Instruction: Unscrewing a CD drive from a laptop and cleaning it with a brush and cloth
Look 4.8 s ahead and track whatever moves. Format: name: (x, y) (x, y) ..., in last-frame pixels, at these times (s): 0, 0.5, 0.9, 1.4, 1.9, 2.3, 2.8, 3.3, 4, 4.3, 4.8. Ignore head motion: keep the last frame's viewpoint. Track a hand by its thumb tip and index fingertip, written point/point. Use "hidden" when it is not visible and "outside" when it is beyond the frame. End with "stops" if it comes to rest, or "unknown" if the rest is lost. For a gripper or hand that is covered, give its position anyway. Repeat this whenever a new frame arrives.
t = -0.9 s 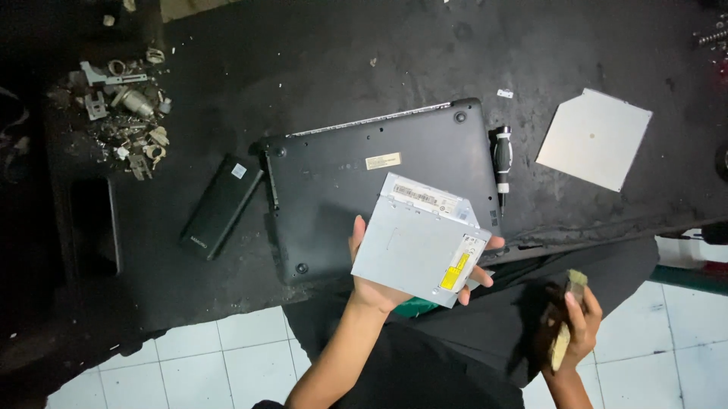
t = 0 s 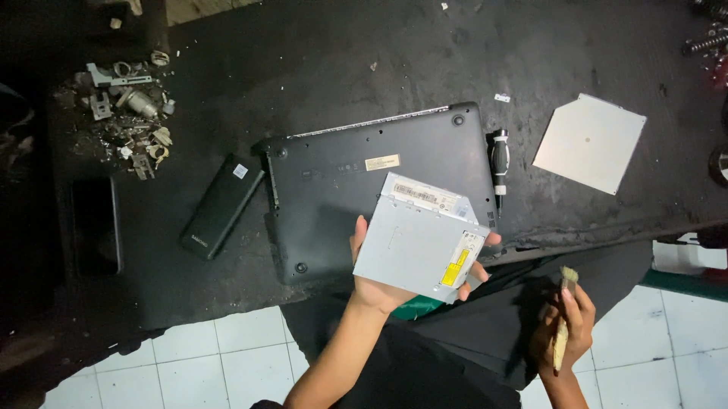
silver CD drive: (420, 241) (423, 239) (427, 234) (376, 241) (390, 201) (395, 204) (403, 205) (405, 204) (399, 203) stops
wooden-handled paintbrush: (563, 319) (563, 320) (564, 321) (563, 321) (575, 337) (509, 291) (493, 235) (472, 210) (393, 245) (463, 172) (445, 176)
left hand: (361, 218)/(463, 210) (364, 219)/(465, 209) (371, 224)/(459, 196) (374, 215)/(391, 200) (384, 217)/(357, 176) (385, 218)/(361, 178) (397, 216)/(370, 180) (405, 217)/(371, 179) (393, 228)/(371, 180) (396, 223)/(367, 180) (395, 218)/(366, 178)
right hand: (558, 306)/(565, 293) (560, 305)/(566, 293) (560, 306)/(567, 294) (558, 308)/(566, 292) (562, 319)/(579, 309) (489, 278)/(491, 245) (470, 231)/(463, 211) (445, 203)/(448, 183) (377, 229)/(369, 217) (429, 166)/(429, 153) (417, 176)/(416, 164)

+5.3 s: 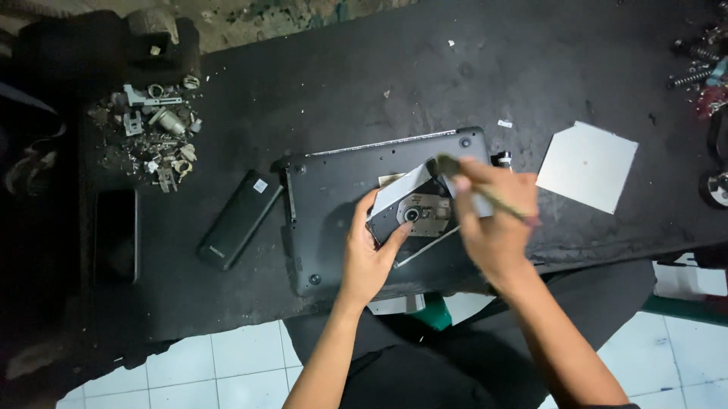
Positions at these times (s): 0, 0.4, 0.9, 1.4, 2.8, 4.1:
wooden-handled paintbrush: (485, 191) (454, 206) (479, 231) (446, 214) (396, 263) (440, 277)
left hand: (410, 227)/(384, 191) (409, 227)/(384, 190) (409, 223)/(381, 190) (410, 224)/(383, 191) (406, 235)/(383, 195) (385, 216)/(372, 190)
right hand: (453, 181)/(454, 170) (425, 199)/(425, 181) (459, 217)/(456, 206) (447, 205)/(429, 191) (391, 260)/(383, 246) (420, 272)/(415, 255)

